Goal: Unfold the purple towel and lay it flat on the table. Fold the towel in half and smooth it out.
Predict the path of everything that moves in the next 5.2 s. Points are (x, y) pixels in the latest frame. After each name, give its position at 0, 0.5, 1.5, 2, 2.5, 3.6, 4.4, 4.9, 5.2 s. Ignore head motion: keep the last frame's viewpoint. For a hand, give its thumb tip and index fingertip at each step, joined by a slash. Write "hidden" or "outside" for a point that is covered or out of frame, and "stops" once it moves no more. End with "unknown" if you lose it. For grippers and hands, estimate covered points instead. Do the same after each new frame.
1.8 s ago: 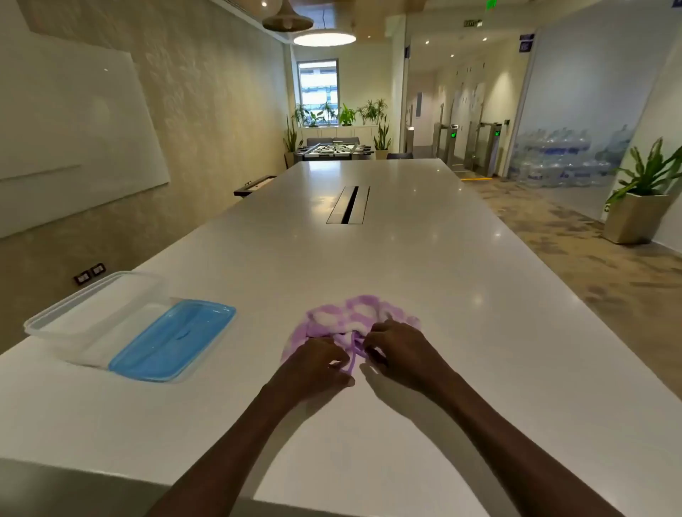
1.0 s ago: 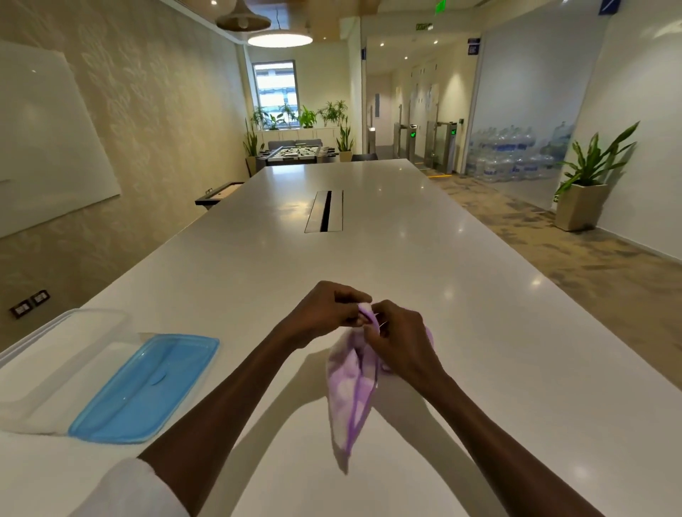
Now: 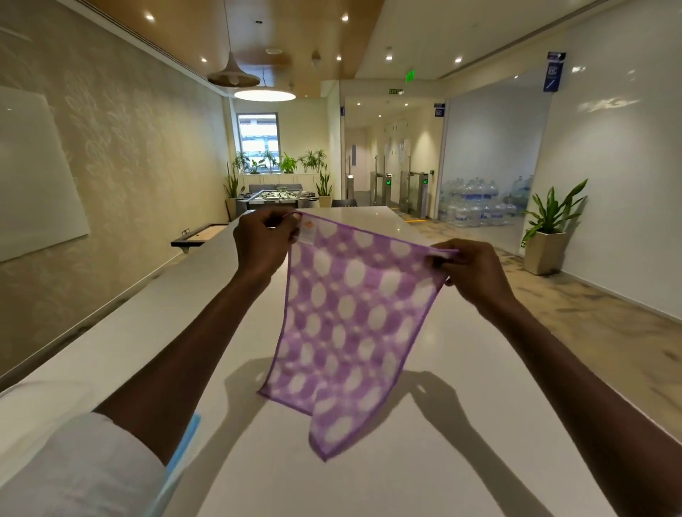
purple and white patterned towel: (348, 325) (365, 309) (341, 350) (336, 357) (340, 376) (342, 379) (360, 394) (365, 399) (375, 426)
left hand: (294, 215)/(294, 212) (277, 190)/(273, 186) (273, 251)/(273, 250) (285, 288)/(274, 271) (299, 329)/(299, 314) (368, 450)/(363, 425) (306, 437)/(313, 435) (278, 419)/(290, 412) (284, 433)/(291, 414)
right hand: (433, 267)/(425, 258) (449, 206)/(442, 197) (397, 250)/(397, 253) (369, 289)/(384, 266) (372, 337)/(366, 331) (409, 434)/(405, 437) (425, 417)/(415, 411) (451, 408)/(446, 413) (459, 397)/(454, 407)

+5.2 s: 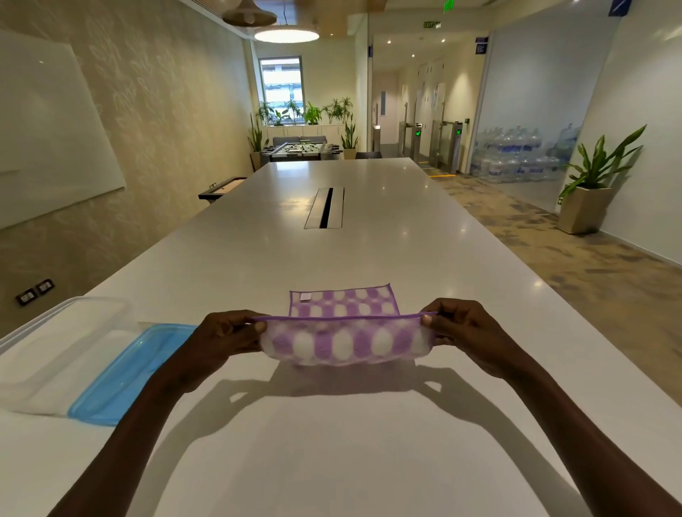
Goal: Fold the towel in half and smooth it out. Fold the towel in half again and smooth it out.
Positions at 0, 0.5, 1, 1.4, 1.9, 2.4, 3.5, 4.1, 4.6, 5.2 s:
purple and white patterned towel: (345, 334) (351, 348) (351, 349) (351, 349) (352, 345) (346, 341) (349, 340) (349, 342) (335, 346) (315, 334)
left hand: (265, 328)/(277, 322) (277, 304)/(288, 307) (290, 311)/(294, 316) (292, 306)/(294, 313) (291, 302)/(292, 312) (327, 313)/(320, 295) (343, 348)/(334, 326) (360, 362)/(349, 331) (359, 314)/(367, 328) (319, 289)/(315, 294)
right hand: (424, 318)/(419, 326) (409, 295)/(406, 303) (390, 303)/(393, 310) (392, 300)/(395, 307) (393, 297)/(402, 305) (353, 308)/(366, 297) (370, 350)/(375, 328) (409, 365)/(428, 371) (384, 335)/(387, 335) (316, 351)/(312, 352)

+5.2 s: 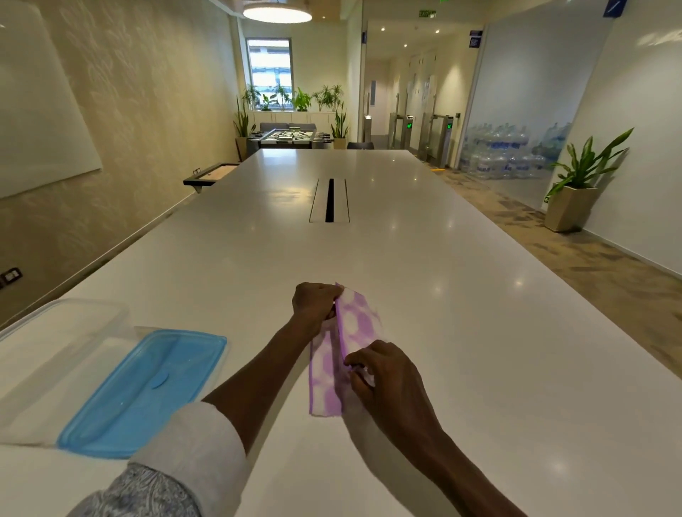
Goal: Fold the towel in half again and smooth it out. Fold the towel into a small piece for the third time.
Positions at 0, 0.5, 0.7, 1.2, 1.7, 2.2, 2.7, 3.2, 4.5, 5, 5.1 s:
purple and white patterned towel: (346, 346) (347, 352) (345, 353) (345, 354) (338, 358) (337, 359) (341, 362) (342, 365) (384, 353) (385, 369) (388, 375)
left hand: (345, 293)/(342, 299) (323, 306)/(321, 309) (318, 309)/(317, 311) (317, 312)/(311, 305) (361, 324)/(368, 320) (358, 336)/(368, 323) (360, 334)/(370, 333) (363, 350)/(371, 365) (361, 358)/(369, 338) (368, 388)/(371, 374) (366, 378)/(370, 370)
right hand: (354, 369)/(349, 370) (317, 397)/(316, 408) (310, 399)/(312, 405) (315, 398)/(319, 413) (304, 387)/(344, 338) (301, 394)/(342, 343) (370, 402)/(372, 354) (376, 401)/(362, 392) (410, 356)/(406, 330) (413, 361)/(409, 369) (416, 355)/(406, 361)

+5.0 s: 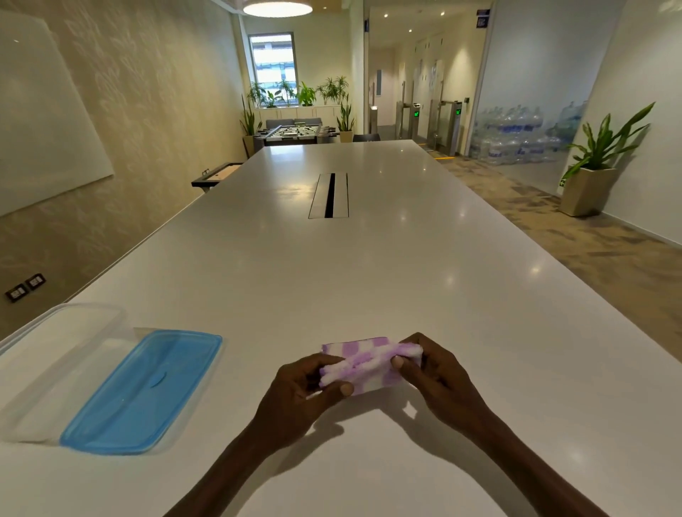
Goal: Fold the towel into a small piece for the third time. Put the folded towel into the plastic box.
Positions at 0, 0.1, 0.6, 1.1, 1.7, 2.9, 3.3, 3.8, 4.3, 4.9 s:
purple and white patterned towel: (368, 365) (372, 370) (367, 374) (363, 375) (354, 379) (362, 386) (357, 375) (356, 374) (358, 373) (369, 371)
left hand: (350, 384)/(353, 370) (348, 374)/(353, 366) (332, 340)/(328, 369) (333, 342)/(330, 361) (332, 343)/(326, 339) (351, 407)/(335, 323) (325, 341)/(322, 322) (355, 361)/(349, 335) (331, 347)/(319, 347) (358, 359)/(357, 357)
right hand: (396, 356)/(394, 364) (400, 350)/(391, 356) (391, 335)/(405, 354) (385, 339)/(395, 354) (352, 382)/(350, 348) (374, 360)/(373, 351) (377, 350)/(390, 339) (360, 365)/(358, 332) (393, 353)/(398, 365) (395, 371)/(401, 387)

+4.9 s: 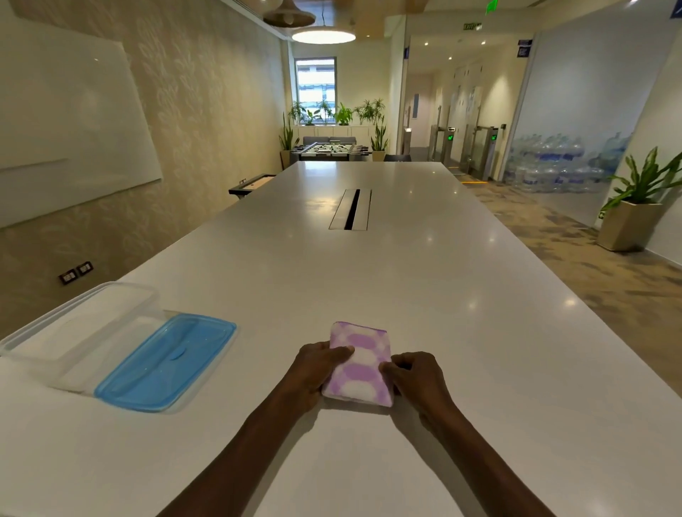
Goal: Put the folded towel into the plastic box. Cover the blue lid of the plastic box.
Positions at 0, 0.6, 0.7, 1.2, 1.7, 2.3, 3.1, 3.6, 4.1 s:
purple and white patterned towel: (359, 365) (319, 347) (289, 342) (78, 309) (5, 300) (12, 328) (55, 335) (23, 333) (23, 333)
left hand: (352, 355)/(352, 355) (315, 334)/(319, 333) (295, 329)/(300, 329) (144, 299)/(152, 304) (77, 293)/(74, 286) (74, 296)/(79, 287) (121, 327)/(137, 316) (129, 290)/(136, 279) (174, 316)/(187, 302)
right hand: (385, 370)/(390, 386) (349, 343)/(346, 348) (329, 338)/(326, 343) (170, 307)/(176, 315) (91, 302)/(128, 285) (97, 311)/(108, 309) (122, 292)/(125, 301) (180, 316)/(178, 323) (211, 344)/(217, 336)

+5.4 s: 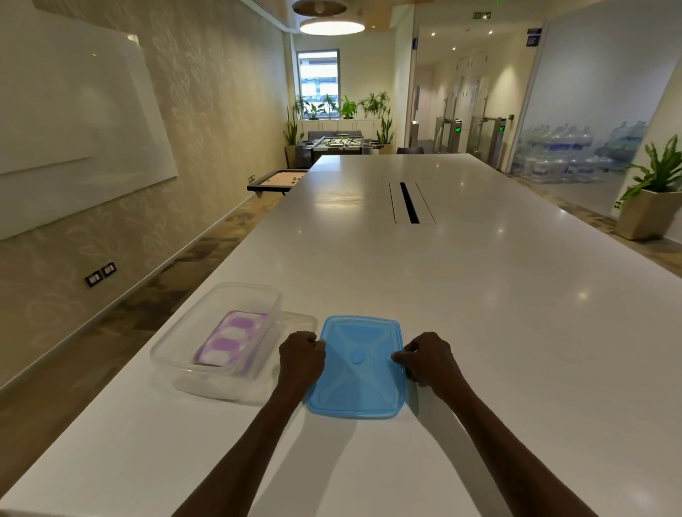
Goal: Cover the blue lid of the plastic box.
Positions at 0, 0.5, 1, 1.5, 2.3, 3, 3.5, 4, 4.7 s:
blue plastic lid: (358, 364) (365, 323) (377, 289) (380, 293) (323, 303) (225, 309) (216, 318) (216, 322) (216, 324)
left hand: (319, 344)/(313, 358) (320, 302)/(330, 307) (326, 275)/(335, 267) (334, 287)/(342, 300) (290, 282)/(292, 284) (191, 283)/(184, 294) (181, 294)/(179, 299) (179, 303)/(182, 326) (185, 307)/(177, 334)
right hand: (396, 358)/(408, 373) (402, 323)/(401, 318) (416, 295)/(415, 289) (434, 289)/(428, 280) (366, 312)/(373, 297) (226, 338)/(256, 296) (208, 360)/(253, 305) (214, 349)/(253, 309) (235, 338)/(255, 313)

